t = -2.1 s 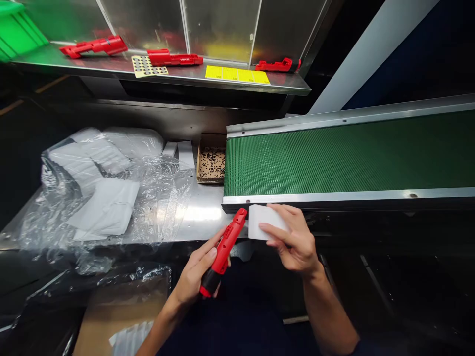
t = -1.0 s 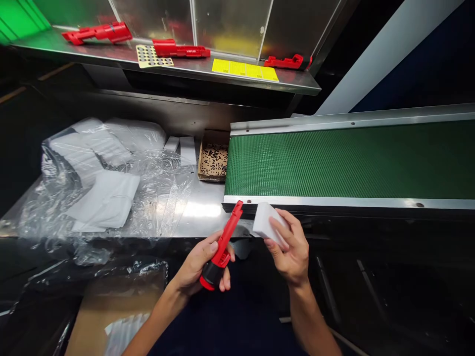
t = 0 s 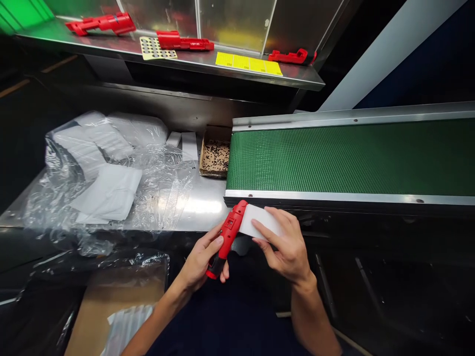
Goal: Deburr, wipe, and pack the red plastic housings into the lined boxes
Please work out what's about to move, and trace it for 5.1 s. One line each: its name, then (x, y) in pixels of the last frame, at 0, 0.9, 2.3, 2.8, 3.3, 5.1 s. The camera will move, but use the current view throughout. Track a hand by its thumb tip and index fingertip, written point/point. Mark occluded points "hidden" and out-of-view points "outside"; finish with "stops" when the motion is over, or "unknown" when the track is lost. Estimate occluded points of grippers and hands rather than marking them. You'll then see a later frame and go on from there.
red plastic housing with black band: (227, 239) (228, 241) (151, 233) (122, 273) (146, 334) (233, 316)
folded white wiping pad: (260, 223) (263, 219) (216, 226) (219, 203) stops
green air blow gun: hidden hidden (269, 244) (269, 244) hidden (279, 310)
left hand: (224, 238)/(228, 218) (230, 247)/(233, 230) (155, 245)/(157, 238) (137, 277)/(140, 264) (158, 336)/(156, 298) (235, 316)/(232, 312)
right hand: (259, 237)/(252, 223) (256, 228)/(253, 217) (214, 228)/(216, 219) (252, 240)/(255, 237) unknown

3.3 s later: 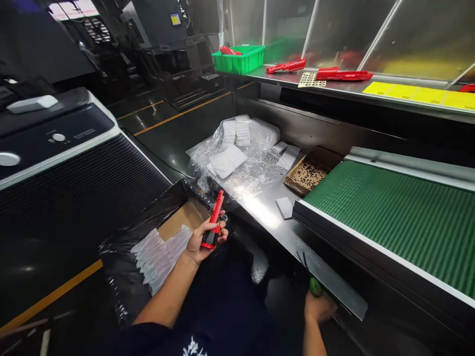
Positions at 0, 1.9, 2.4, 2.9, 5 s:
red plastic housing with black band: (214, 221) (238, 298) (234, 296) (228, 295) (272, 308)
green air blow gun: hidden (281, 342) (274, 337) (321, 307) (315, 283)
left hand: (218, 225)/(224, 213) (240, 299)/(239, 295) (236, 287)/(237, 291) (232, 298)/(229, 291) unknown

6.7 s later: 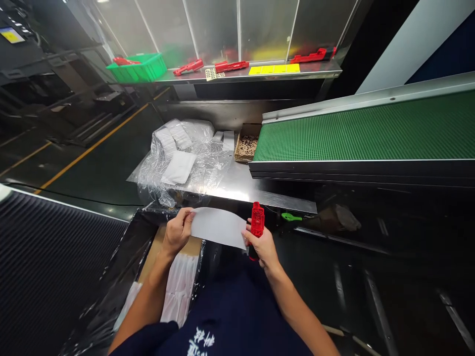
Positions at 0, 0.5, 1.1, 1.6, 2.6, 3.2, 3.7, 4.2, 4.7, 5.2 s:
red plastic housing with black band: (257, 227) (263, 222) (274, 229) (261, 239) (261, 256) (258, 246) (256, 255) (261, 248) (267, 250) (277, 249)
white foam sleeve: (219, 226) (238, 228) (265, 231) (268, 220) (259, 239) (261, 237) (258, 245) (262, 251) (266, 249) (278, 253)
left hand: (192, 214)/(194, 215) (216, 219)/(214, 218) (262, 234)/(253, 228) (249, 220)/(252, 221) (252, 245)/(253, 247) (253, 243)/(252, 242) (247, 249)/(242, 250) (257, 249)/(252, 241) (264, 258)/(262, 238) (247, 233)/(249, 237)
right hand: (241, 230)/(246, 222) (251, 228)/(255, 225) (262, 226)/(263, 223) (258, 238)/(255, 239) (260, 242)/(256, 248) (261, 248)/(261, 263) (263, 256)/(264, 281) (266, 259)/(270, 283) (269, 263)/(272, 286) (264, 265)/(268, 286)

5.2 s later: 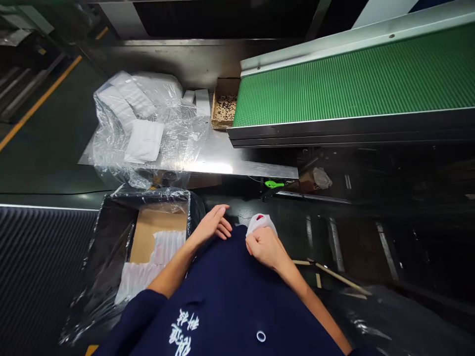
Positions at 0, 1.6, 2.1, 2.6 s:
red plastic housing with black band: (260, 222) (149, 247) (151, 254) (151, 255)
white foam sleeve: (260, 225) (150, 248) (152, 255) (151, 255)
left hand: (228, 211)/(231, 213) (154, 237)/(155, 234) (156, 245)/(159, 240) (156, 247)/(159, 241)
right hand: (247, 239)/(252, 257) (208, 265)/(211, 273) (213, 270)/(212, 276) (215, 271)/(214, 275)

